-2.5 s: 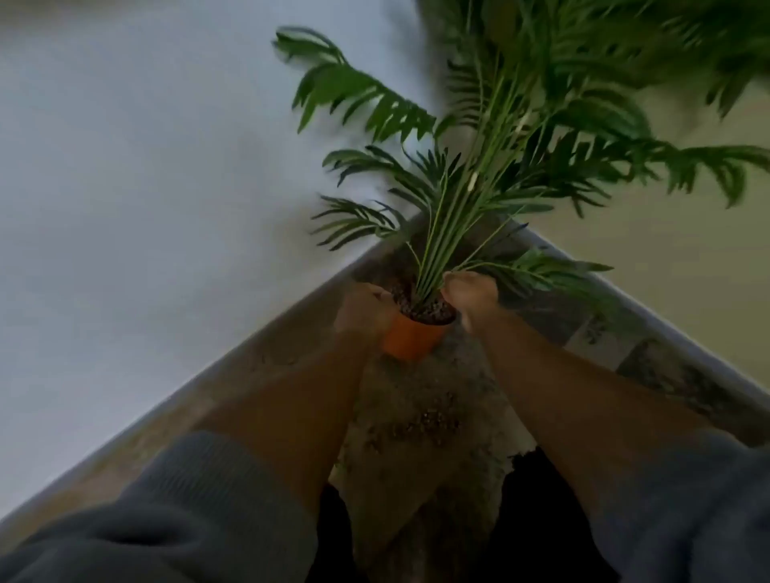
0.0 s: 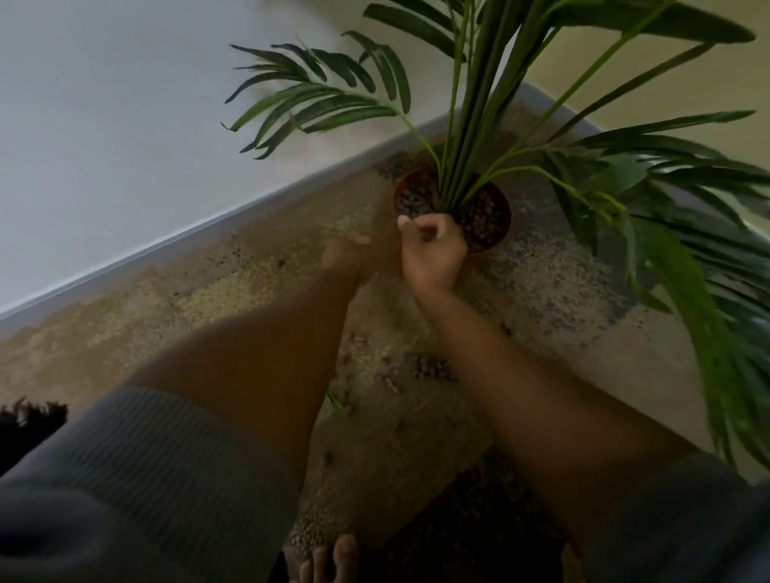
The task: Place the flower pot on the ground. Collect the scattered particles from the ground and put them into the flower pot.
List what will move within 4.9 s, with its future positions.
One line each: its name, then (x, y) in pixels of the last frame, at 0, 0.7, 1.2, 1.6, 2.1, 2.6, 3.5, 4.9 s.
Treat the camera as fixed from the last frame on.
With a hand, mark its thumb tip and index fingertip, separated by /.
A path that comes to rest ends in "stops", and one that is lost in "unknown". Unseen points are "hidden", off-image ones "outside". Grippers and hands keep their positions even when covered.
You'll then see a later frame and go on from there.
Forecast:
handful of brown clay pebbles: hidden hidden hidden (298, 284) (303, 317) (341, 285) hidden hidden
handful of brown clay pebbles: hidden hidden (321, 279) (324, 292) (334, 315) (373, 295) (448, 222) hidden
left hand: (369, 250)/(367, 244) (290, 273)/(277, 246) (284, 270)/(290, 270) (301, 281)/(300, 280) (302, 318)/(309, 318) (339, 267)/(351, 264) (396, 193)/(412, 194) (313, 361)/(320, 341)
right hand: (407, 217)/(416, 228) (322, 280)/(324, 264) (321, 277)/(320, 272) (316, 294)/(322, 293) (338, 313)/(333, 312) (365, 286)/(361, 278) (468, 221)/(454, 219) (343, 344)/(339, 341)

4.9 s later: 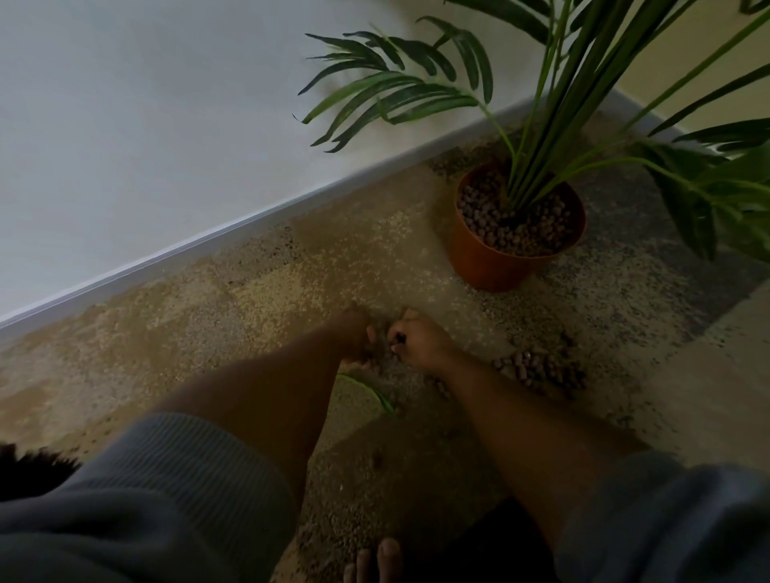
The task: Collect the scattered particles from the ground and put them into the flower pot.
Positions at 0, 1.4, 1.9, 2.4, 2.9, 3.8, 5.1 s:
loose narrow green leaf: (369, 389) (369, 389) (369, 389) (369, 389) (369, 389) (362, 347) (478, 211)
handful of brown clay pebbles: (367, 345) (392, 283) (470, 208) hidden hidden hidden hidden
handful of brown clay pebbles: (398, 339) (436, 299) (507, 229) hidden hidden hidden hidden
left hand: (363, 358)/(370, 339) (396, 271)/(408, 265) (465, 189)/(481, 187) (434, 206)/(448, 204) (348, 348)/(352, 331) (324, 342)/(329, 351) (457, 213)/(462, 205)
right hand: (394, 343)/(389, 340) (447, 284)/(426, 275) (541, 222)/(522, 202) (507, 226)/(488, 215) (384, 344)/(378, 341) (381, 360)/(371, 349) (508, 225)/(499, 219)

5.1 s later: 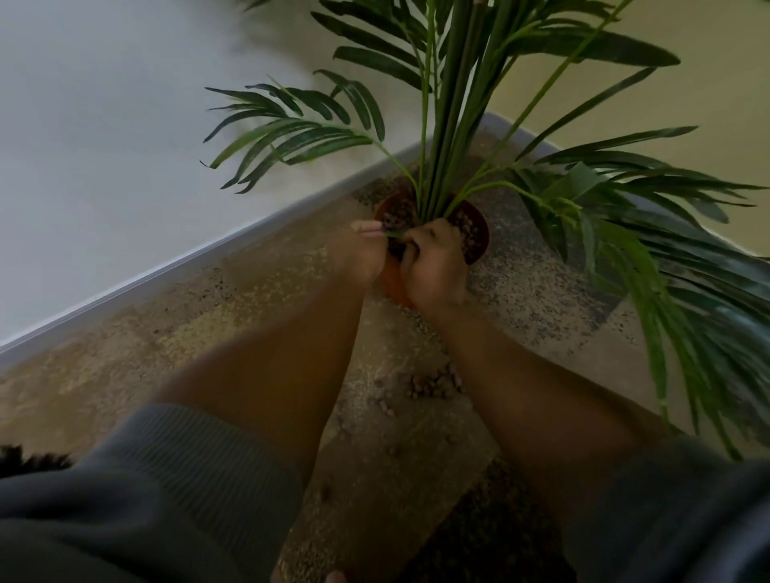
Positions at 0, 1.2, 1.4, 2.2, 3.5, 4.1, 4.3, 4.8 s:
loose narrow green leaf: (395, 234) (419, 256) stops
handful of brown clay pebbles: hidden (326, 392) (328, 392) (327, 386) (410, 246) hidden hidden hidden
left hand: (375, 238)/(379, 230) (318, 405)/(323, 385) (326, 399)/(326, 389) (317, 382)/(319, 383) (387, 215)/(402, 221) (330, 330)/(330, 338) (329, 377)/(327, 373) (322, 396)/(322, 386)
right hand: (418, 245)/(411, 240) (319, 416)/(326, 383) (324, 407)/(328, 382) (333, 394)/(331, 389) (456, 232)/(441, 228) (348, 326)/(341, 320) (339, 351)/(340, 339) (325, 363)/(330, 352)

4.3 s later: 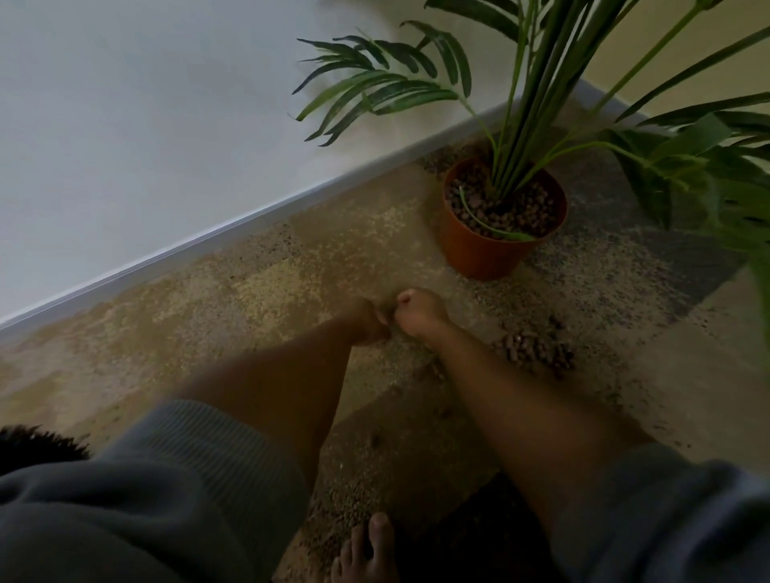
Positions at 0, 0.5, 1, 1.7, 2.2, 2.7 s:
left hand: (385, 336)/(383, 332) (376, 353)/(376, 344) (375, 339)/(390, 341) (398, 391)/(400, 387) (372, 378)/(387, 374) (384, 449)/(375, 420)
right hand: (397, 312)/(398, 302) (382, 323)/(387, 313) (401, 365)/(400, 364) (429, 365)/(426, 369) (427, 362)/(419, 358) (417, 384)/(421, 382)

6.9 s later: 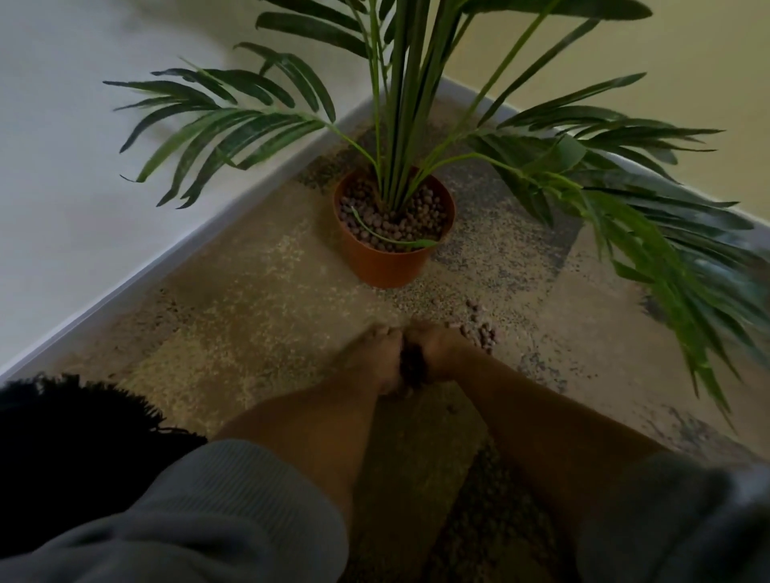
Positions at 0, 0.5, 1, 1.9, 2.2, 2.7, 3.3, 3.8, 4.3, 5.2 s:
handful of brown clay pebbles: (411, 363) (405, 360) (397, 347) (395, 222) hidden hidden hidden hidden hidden hidden
left hand: (423, 391)/(397, 360) (388, 362)/(384, 363) (378, 325)/(383, 327) (352, 201)/(371, 207) (341, 240)/(355, 228) (408, 381)/(403, 347) (398, 408)/(409, 389) (391, 397)/(396, 384) (382, 388)/(382, 388) (371, 367)/(376, 364)

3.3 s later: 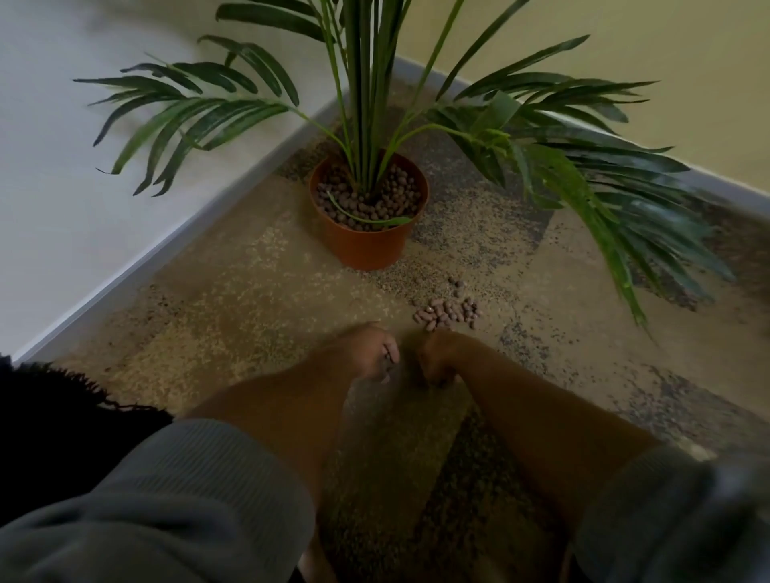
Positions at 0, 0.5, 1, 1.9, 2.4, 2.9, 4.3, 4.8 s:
handful of brown clay pebbles: (386, 356) (383, 352) hidden hidden (335, 297) (335, 206) hidden hidden
handful of brown clay pebbles: hidden (397, 351) (390, 352) (397, 346) (388, 292) (392, 209) hidden hidden
left hand: (385, 382)/(395, 364) (378, 373)/(383, 360) (369, 364)/(369, 365) (358, 345)/(362, 343) (323, 279)/(338, 274) (304, 186)/(331, 186) (304, 329)/(306, 323) (305, 329)/(297, 333)
right hand: (431, 378)/(431, 376) (402, 365)/(392, 357) (395, 369)/(385, 362) (380, 340)/(377, 333) (383, 270)/(383, 276) (396, 193)/(379, 190) (370, 351)/(369, 344) (364, 347)/(362, 349)

